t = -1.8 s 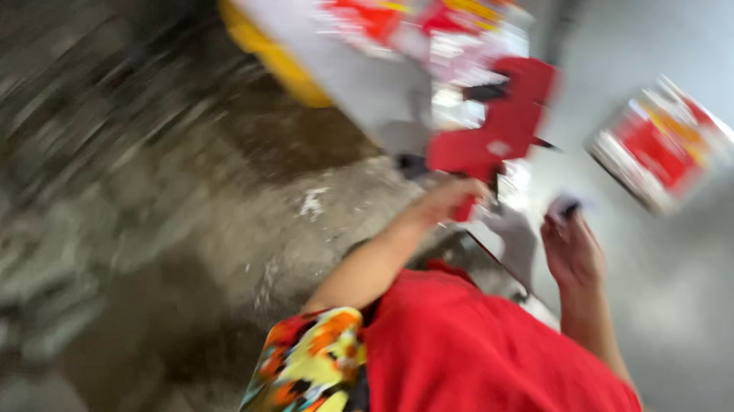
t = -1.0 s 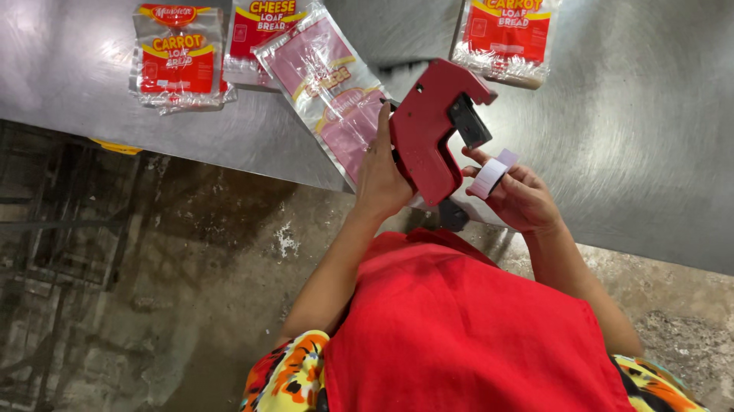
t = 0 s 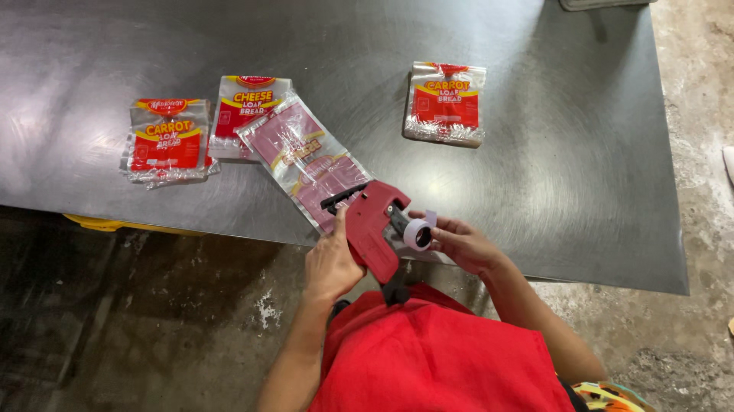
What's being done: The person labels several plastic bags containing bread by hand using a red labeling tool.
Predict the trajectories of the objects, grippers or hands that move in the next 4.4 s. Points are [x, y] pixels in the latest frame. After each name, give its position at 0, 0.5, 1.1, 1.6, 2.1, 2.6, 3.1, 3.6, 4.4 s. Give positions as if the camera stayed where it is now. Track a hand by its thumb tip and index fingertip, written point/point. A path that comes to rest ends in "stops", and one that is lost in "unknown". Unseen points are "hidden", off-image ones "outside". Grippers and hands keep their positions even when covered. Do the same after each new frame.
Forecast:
red labeling gun: [370, 227] [353, 209] [349, 209] [332, 189] [322, 201] [334, 250] [319, 221] [283, 209] [306, 232]
white label roll: [419, 235] [408, 245] [409, 245] [407, 235] [400, 242] [384, 247] [394, 195] [352, 248] [374, 272]
left hand: [374, 256]/[337, 203] [322, 239]/[325, 178] [320, 240]/[319, 176] [334, 223]/[299, 166] [324, 233]/[289, 185] [304, 254]/[333, 213] [310, 247]/[294, 198] [311, 249]/[247, 213] [328, 271]/[269, 231]
right hand: [432, 227]/[413, 216] [423, 236]/[408, 232] [422, 236]/[409, 232] [421, 231]/[409, 229] [417, 242]/[404, 238] [399, 240]/[382, 228] [409, 190]/[396, 181] [363, 238]/[357, 236] [373, 224]/[381, 221]

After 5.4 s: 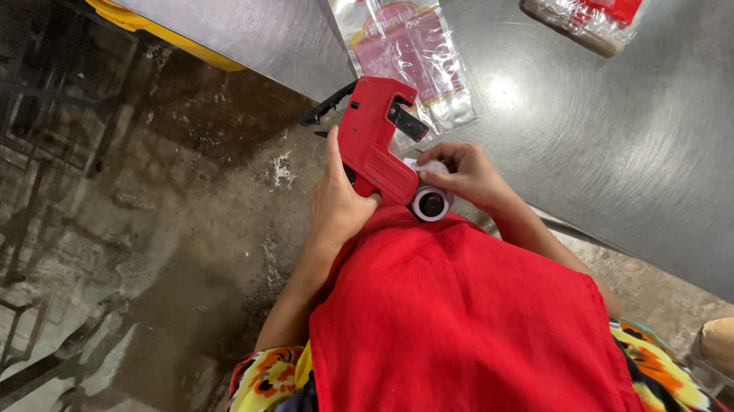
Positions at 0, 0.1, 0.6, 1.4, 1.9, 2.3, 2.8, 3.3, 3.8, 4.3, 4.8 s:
red labeling gun: [369, 137] [369, 139] [368, 136] [341, 182] [359, 150] [367, 143] [373, 140] [376, 139] [378, 142] [391, 145] [415, 146]
white label roll: [431, 203] [431, 204] [430, 198] [426, 205] [425, 186] [432, 211] [430, 214] [434, 211] [430, 215] [437, 228] [455, 237]
left hand: [383, 193]/[328, 126] [382, 194]/[328, 128] [379, 186]/[319, 119] [359, 231]/[299, 180] [380, 196]/[317, 140] [391, 193]/[329, 137] [392, 191]/[336, 128] [392, 191]/[339, 125] [393, 195]/[342, 126] [408, 203]/[364, 128] [425, 205]/[388, 127]
right hand: [425, 173]/[422, 167] [429, 176]/[431, 163] [425, 159]/[432, 161] [409, 173]/[424, 181] [427, 155]/[442, 155] [446, 184]/[445, 183] [447, 200]/[431, 189] [450, 202]/[427, 182] [441, 204]/[424, 192] [432, 170]/[432, 176] [451, 180]/[467, 188]

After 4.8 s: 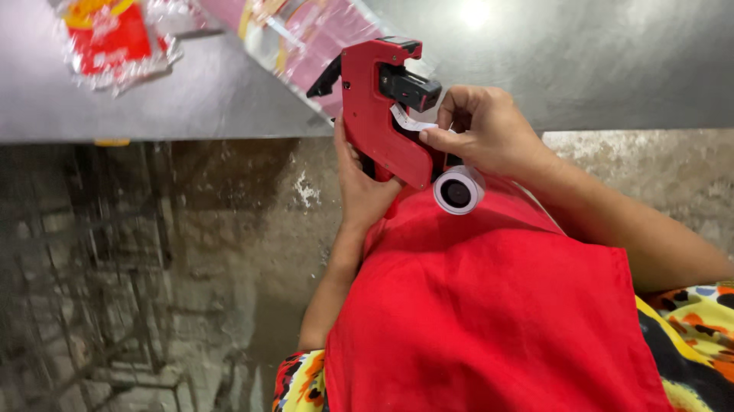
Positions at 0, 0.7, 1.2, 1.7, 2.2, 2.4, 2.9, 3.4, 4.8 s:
red labeling gun: [376, 114] [396, 103] [389, 106] [392, 106] [402, 115] [396, 113] [364, 100] [339, 96] [379, 111]
white label roll: [458, 191] [468, 193] [472, 193] [469, 191] [466, 210] [464, 204] [442, 174] [435, 147] [471, 197]
left hand: [417, 169]/[341, 110] [428, 164]/[363, 94] [426, 163]/[351, 102] [430, 162]/[353, 101] [436, 175]/[368, 101] [428, 171]/[358, 98] [401, 153]/[335, 105] [391, 144]/[314, 111] [427, 173]/[343, 111]
right hand: [426, 133]/[449, 132] [474, 137]/[478, 137] [449, 130]/[459, 121] [452, 127]/[452, 125] [458, 127]/[468, 100] [465, 130]/[476, 105] [465, 142]/[466, 138] [488, 140]/[485, 140] [457, 153]/[465, 152]

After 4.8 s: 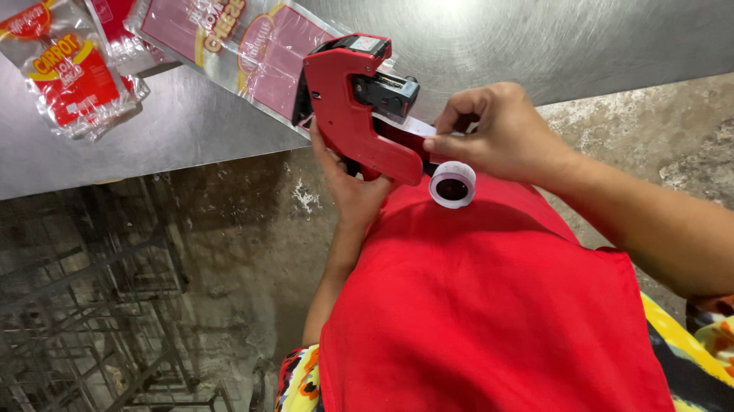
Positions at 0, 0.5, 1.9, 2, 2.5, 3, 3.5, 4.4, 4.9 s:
red labeling gun: [350, 112] [356, 110] [351, 84] [350, 82] [380, 87] [380, 80] [478, 68] [434, 92] [436, 90]
white label roll: [452, 185] [455, 188] [439, 124] [446, 116] [447, 87] [433, 70] [527, 34] hidden hidden
left hand: [409, 166]/[314, 118] [408, 158]/[321, 112] [404, 135]/[329, 95] [409, 135]/[328, 92] [444, 145]/[342, 92] [445, 136]/[344, 96] [396, 119]/[377, 86] [372, 10]/[387, 5] [442, 86]/outside
right hand: [431, 143]/[440, 140] [404, 128]/[414, 123] [468, 152]/[476, 116] [470, 146]/[473, 116] [501, 79]/[501, 75] [433, 127]/[465, 58] [557, 76]/[561, 34] [478, 109]/[465, 107] [453, 25]/[453, 21]

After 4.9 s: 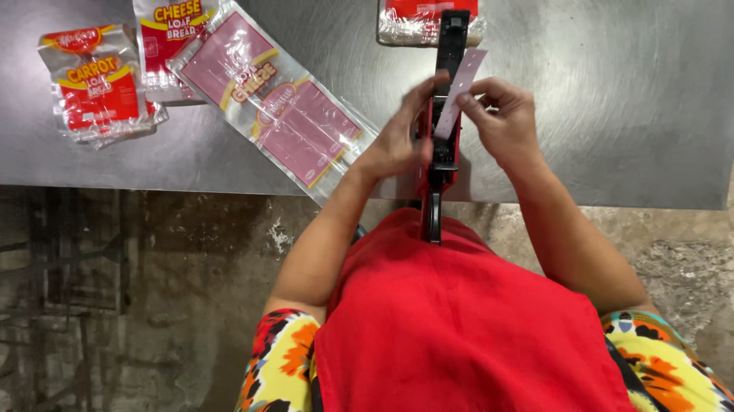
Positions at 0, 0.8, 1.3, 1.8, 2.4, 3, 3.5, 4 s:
left hand: [447, 141]/[442, 75] [447, 146]/[449, 100] [449, 165]/[444, 85] [448, 151]/[440, 78] [442, 163]/[439, 81] [442, 202]/[445, 191] [429, 152]/[405, 115] [449, 154]/[436, 108]
right hand: [458, 98]/[459, 95] [440, 205]/[440, 199] [456, 115]/[459, 78] [448, 115]/[469, 61] [450, 112]/[459, 75] [451, 107]/[461, 65] [445, 111]/[458, 68] [453, 108]/[466, 71]

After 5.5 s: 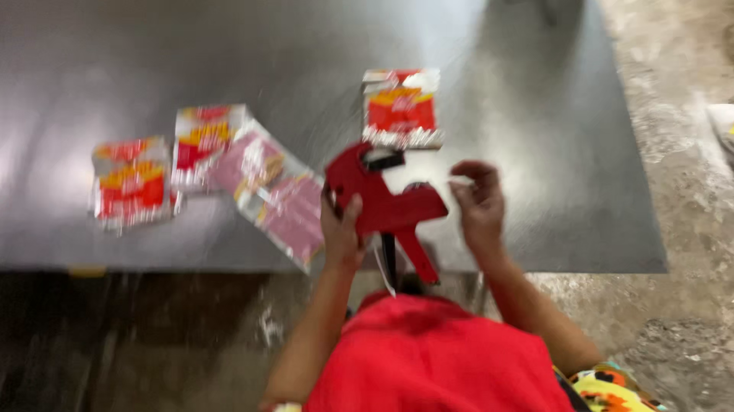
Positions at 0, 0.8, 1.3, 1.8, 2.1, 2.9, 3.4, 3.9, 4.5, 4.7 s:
red labeling gun: [376, 200] [435, 188] [435, 199] [441, 197] [438, 207] [410, 201] [402, 215] [424, 220] [422, 227] [401, 236]
white label roll: [420, 190] [469, 194] hidden hidden hidden hidden hidden hidden [454, 238] [433, 241]
bundle of cheese loaf bread bags: [273, 189] [273, 189] [284, 185] [321, 213] [328, 213] [305, 145] [274, 58] [221, 1] stops
folded stack of cheese loaf bread bags: [204, 145] [204, 145] [204, 145] [204, 145] [204, 145] [204, 145] [204, 145] [241, 154] [274, 205] [270, 192]
left hand: [359, 201]/[340, 175] [267, 198]/[236, 186] [256, 174]/[248, 170] [301, 224]/[313, 204] [330, 205]/[309, 186] [323, 179]/[328, 179] [301, 100]/[294, 90] [265, 155]/[259, 137] [275, 197]/[281, 182] [285, 179]/[270, 158]
right hand: [452, 183]/[463, 164] [446, 241]/[428, 251] [459, 243]/[440, 258] [462, 239]/[434, 246] [458, 251]/[436, 261] [388, 228]/[382, 213] [376, 243]/[371, 222] [404, 250]/[396, 243] [402, 267]/[398, 254] [392, 279]/[386, 268]

